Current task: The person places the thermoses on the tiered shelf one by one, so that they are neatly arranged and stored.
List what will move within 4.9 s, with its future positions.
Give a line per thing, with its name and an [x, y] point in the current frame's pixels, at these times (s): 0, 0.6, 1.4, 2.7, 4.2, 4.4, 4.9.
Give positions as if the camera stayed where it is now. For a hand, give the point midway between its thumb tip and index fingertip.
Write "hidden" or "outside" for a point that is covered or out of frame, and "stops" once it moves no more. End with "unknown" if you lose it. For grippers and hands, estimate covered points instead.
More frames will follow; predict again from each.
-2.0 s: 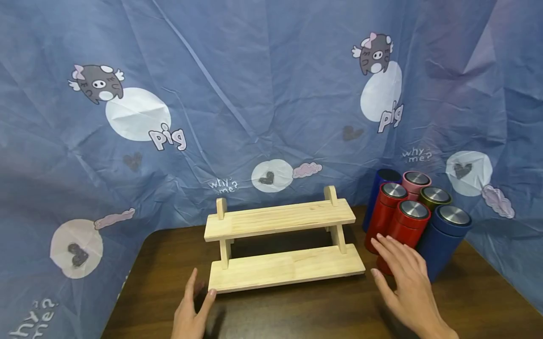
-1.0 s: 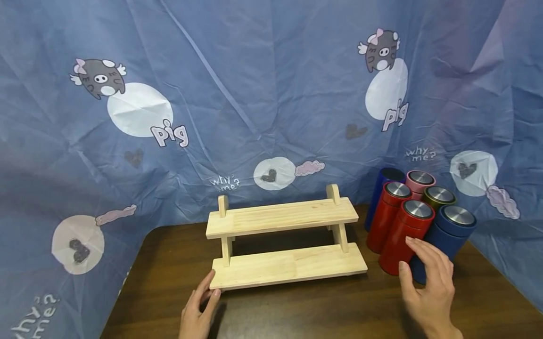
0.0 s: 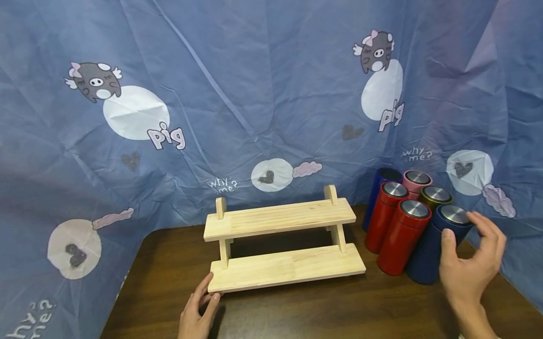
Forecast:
navy blue thermos with steel lid: [436, 245] [436, 245] [436, 244] [446, 246] [404, 245] [393, 239] [360, 221]
right hand: [448, 218] [440, 220] [439, 221] [452, 224] [410, 218] [399, 212] [363, 194]

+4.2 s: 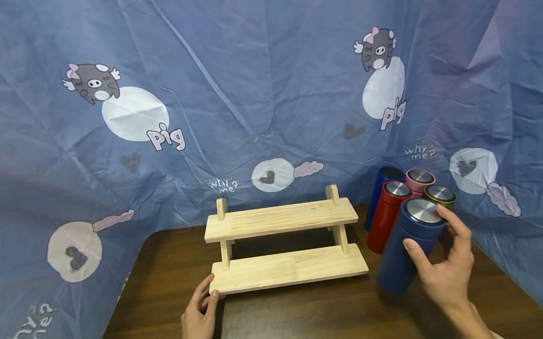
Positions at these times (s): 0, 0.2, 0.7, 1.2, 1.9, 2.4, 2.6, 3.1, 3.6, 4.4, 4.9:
navy blue thermos with steel lid: [407, 247] [396, 240] [362, 223] [334, 210] [288, 197] [265, 190] [257, 188] [242, 187] [239, 188] stops
right hand: [414, 218] [401, 212] [365, 194] [335, 182] [288, 167] [264, 162] [255, 160] [239, 159] [236, 161] stops

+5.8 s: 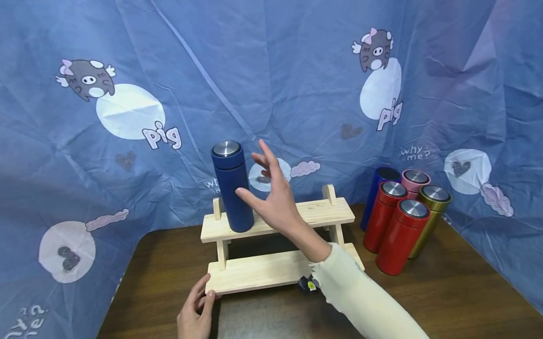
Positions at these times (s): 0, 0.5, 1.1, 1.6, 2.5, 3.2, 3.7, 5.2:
right hand: [248, 166] [263, 186] [290, 200] [310, 209] [348, 224] [387, 225] [411, 215] [402, 215]

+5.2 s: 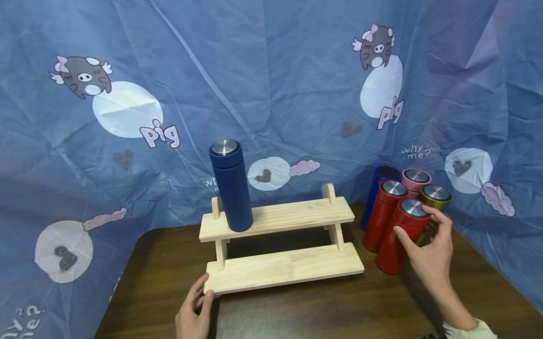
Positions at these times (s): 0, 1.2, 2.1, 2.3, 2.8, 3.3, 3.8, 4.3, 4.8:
red thermos with steel lid: [400, 237] [405, 238] [406, 237] [405, 235] [398, 233] [389, 229] [379, 219] [360, 214] [346, 206]
right hand: [402, 215] [410, 215] [411, 215] [411, 215] [404, 210] [394, 202] [383, 192] [364, 185] [351, 176]

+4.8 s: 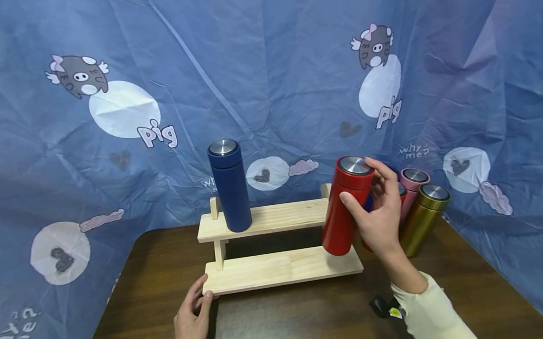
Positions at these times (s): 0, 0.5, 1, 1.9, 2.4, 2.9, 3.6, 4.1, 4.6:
red thermos with steel lid: [345, 206] [327, 197] [310, 186] [282, 182] stops
right hand: [350, 176] [329, 166] [311, 156] [280, 154] [277, 154] [277, 154] [279, 153] [291, 160] [305, 172]

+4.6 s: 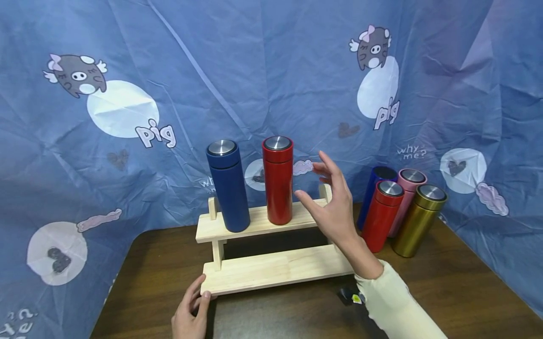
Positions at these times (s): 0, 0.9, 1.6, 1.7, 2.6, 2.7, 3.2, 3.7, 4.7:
right hand: [304, 173] [352, 187] [392, 184] [398, 183] [420, 189] [418, 190] [416, 193] [415, 193] [424, 189]

